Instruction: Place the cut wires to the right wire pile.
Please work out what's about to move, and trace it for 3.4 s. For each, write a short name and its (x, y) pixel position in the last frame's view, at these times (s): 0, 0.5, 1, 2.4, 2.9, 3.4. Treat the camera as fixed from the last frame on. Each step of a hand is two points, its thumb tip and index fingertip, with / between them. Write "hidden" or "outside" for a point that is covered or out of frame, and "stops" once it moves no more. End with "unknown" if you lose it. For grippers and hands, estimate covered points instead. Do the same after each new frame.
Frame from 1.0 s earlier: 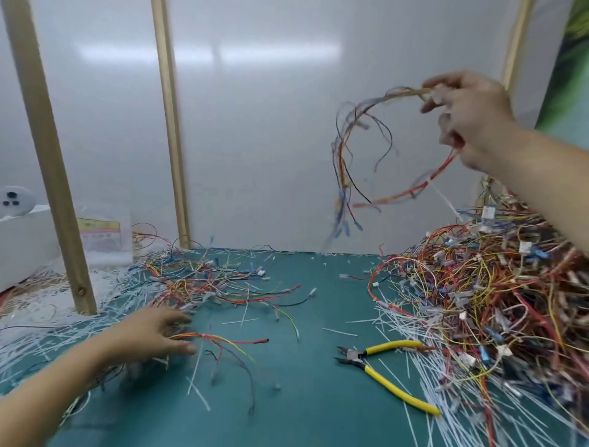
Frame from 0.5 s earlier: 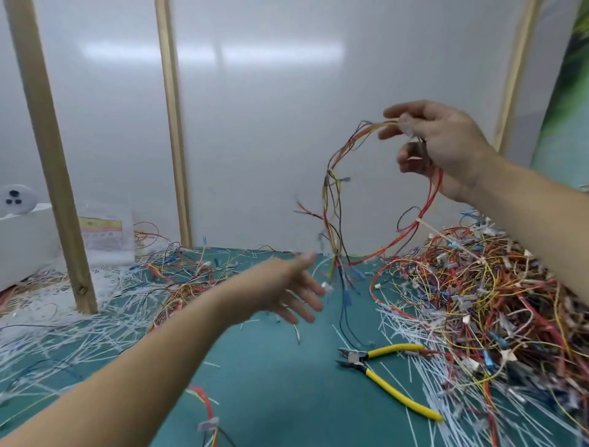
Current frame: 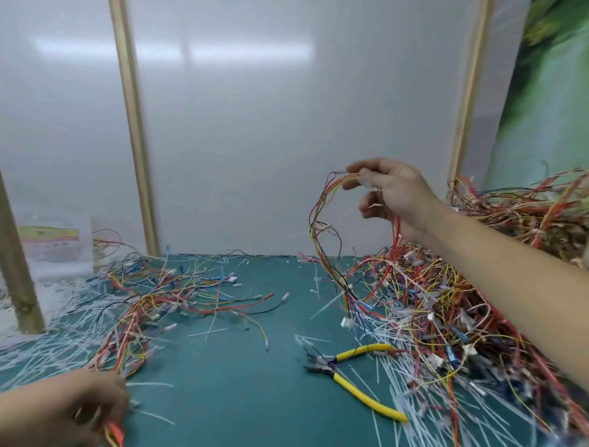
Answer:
looped red, yellow and black wire harness: (322, 203) (300, 218) (279, 327) (325, 237) (303, 267) (278, 319)
red and yellow cut wire bundle: (112, 431) (85, 375) (71, 385) stops
left hand: (124, 435)/(113, 438) (151, 234)/(140, 249) (269, 264)/(271, 263) (306, 276)/(303, 293) (270, 306)/(258, 338) (244, 293)/(239, 302)
right hand: (361, 173)/(349, 170) (343, 186)/(327, 185) (315, 355)/(313, 345) (341, 155)/(349, 162) (360, 187)/(355, 192) (326, 256)/(337, 248)

